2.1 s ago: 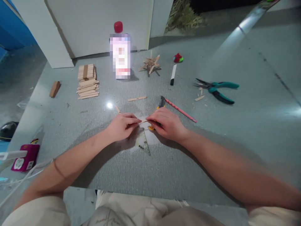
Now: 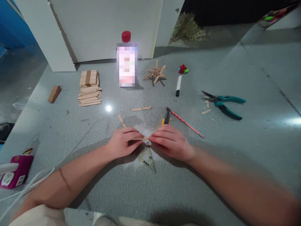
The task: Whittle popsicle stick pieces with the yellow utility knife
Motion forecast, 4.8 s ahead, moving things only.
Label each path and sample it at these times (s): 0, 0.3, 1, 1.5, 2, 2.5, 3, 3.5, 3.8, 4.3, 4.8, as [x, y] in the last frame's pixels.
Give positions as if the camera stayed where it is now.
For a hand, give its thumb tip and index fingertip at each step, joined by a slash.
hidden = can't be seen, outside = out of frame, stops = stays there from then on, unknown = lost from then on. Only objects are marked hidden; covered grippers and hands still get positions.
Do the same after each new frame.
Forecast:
wooden popsicle stick: [145, 139] [146, 140] [145, 142] [145, 142] [145, 140] [143, 137] [139, 136] stops
left hand: [142, 141]/[144, 139] [143, 142]/[145, 140] [140, 139]/[141, 142] [141, 140]/[142, 142] [141, 140]/[141, 140] [139, 137]/[138, 135] [139, 138]/[138, 129] [139, 137]/[138, 131] [135, 135]/[137, 137] stops
right hand: [153, 142]/[148, 140] [153, 143]/[148, 142] [151, 147]/[147, 148] [152, 146]/[148, 146] [150, 144]/[148, 145] [149, 139]/[146, 138] [141, 99]/[138, 88] [130, 88]/[127, 75] [130, 89]/[128, 76] [134, 93]/[131, 86] [133, 92]/[130, 83]

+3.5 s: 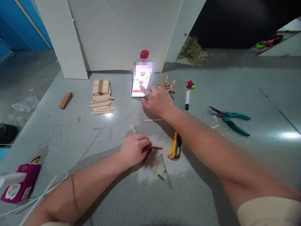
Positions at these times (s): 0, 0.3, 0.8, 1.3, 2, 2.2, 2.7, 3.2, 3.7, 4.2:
right hand: [143, 99]/[141, 86] [144, 99]/[142, 87] [146, 103]/[143, 96] [146, 102]/[142, 94] [144, 103]/[139, 93] [142, 102]/[136, 92] [147, 101]/[145, 92] [145, 101]/[141, 89] [145, 99]/[142, 87] [149, 98]/[148, 85]

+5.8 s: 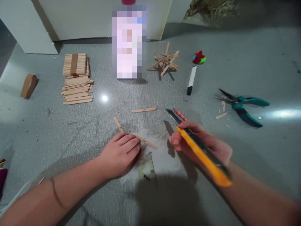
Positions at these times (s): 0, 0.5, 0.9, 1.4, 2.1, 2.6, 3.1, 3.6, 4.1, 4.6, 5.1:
yellow utility knife: [200, 149] [203, 153] [209, 158] [208, 154] [208, 156] [218, 168] [192, 160] [186, 159] [179, 165] [177, 164] [189, 155]
left hand: [138, 151]/[143, 147] [127, 119]/[128, 108] [124, 34]/[109, 4] [119, 28]/[115, 10] [113, 77]/[113, 72] [140, 151]/[143, 140] [139, 152]/[144, 140] [140, 152]/[144, 140] [140, 150]/[145, 139] [140, 149]/[144, 141] [143, 155]/[146, 140]
right hand: [196, 133]/[179, 129] [171, 140]/[172, 135] [171, 141]/[171, 136] [171, 140]/[170, 136] [172, 143]/[173, 139] [176, 147]/[166, 136] [160, 149]/[155, 147] [159, 148]/[151, 146] [157, 150]/[149, 149] [159, 152]/[150, 150] [168, 147]/[160, 142]

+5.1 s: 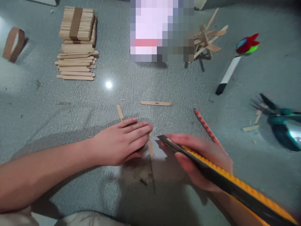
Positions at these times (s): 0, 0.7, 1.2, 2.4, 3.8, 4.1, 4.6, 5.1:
yellow utility knife: [223, 180] [225, 183] [229, 183] [214, 184] [194, 180] [190, 181] [193, 181] [192, 178]
wooden popsicle stick: [150, 143] [150, 135] [150, 137] [153, 137] [151, 137] stops
left hand: [142, 155]/[149, 138] [143, 159]/[146, 150] [144, 152]/[147, 147] [146, 150]/[151, 145] [144, 156]/[143, 152] [145, 155]/[144, 151] [148, 155]/[147, 151] [147, 155]/[147, 150]
right hand: [177, 153]/[170, 145] [172, 150]/[166, 145] [167, 150]/[169, 147] [167, 150]/[162, 148] [159, 148]/[154, 159] [160, 152]/[154, 156] [159, 151]/[158, 161] [157, 149]/[159, 167]

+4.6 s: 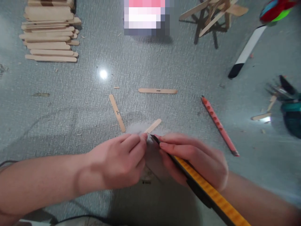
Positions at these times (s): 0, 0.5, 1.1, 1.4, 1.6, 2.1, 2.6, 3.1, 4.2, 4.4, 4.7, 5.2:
yellow utility knife: [202, 185] [202, 183] [197, 183] [195, 183] [196, 183] [200, 181] [202, 182] [202, 181] [201, 183] [200, 182] [197, 182] [211, 185]
right hand: [160, 149]/[158, 160] [158, 147]/[160, 166] unknown

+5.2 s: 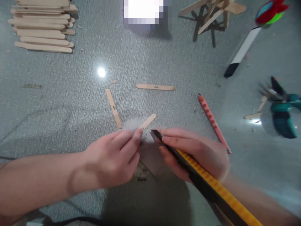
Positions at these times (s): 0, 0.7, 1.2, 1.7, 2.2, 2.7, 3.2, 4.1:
yellow utility knife: [205, 181] [191, 182] [177, 177] [173, 177] [170, 176] [170, 176] [174, 177] [192, 176]
left hand: [140, 149]/[137, 145] [138, 149]/[141, 138] [142, 147]/[141, 138] [143, 151]/[142, 140] [143, 148]/[144, 138] [140, 142]/[142, 138] [138, 138]/[141, 135] [140, 141]/[139, 139]
right hand: [159, 149]/[157, 145] [157, 152]/[154, 151] [153, 148]/[151, 150] unknown

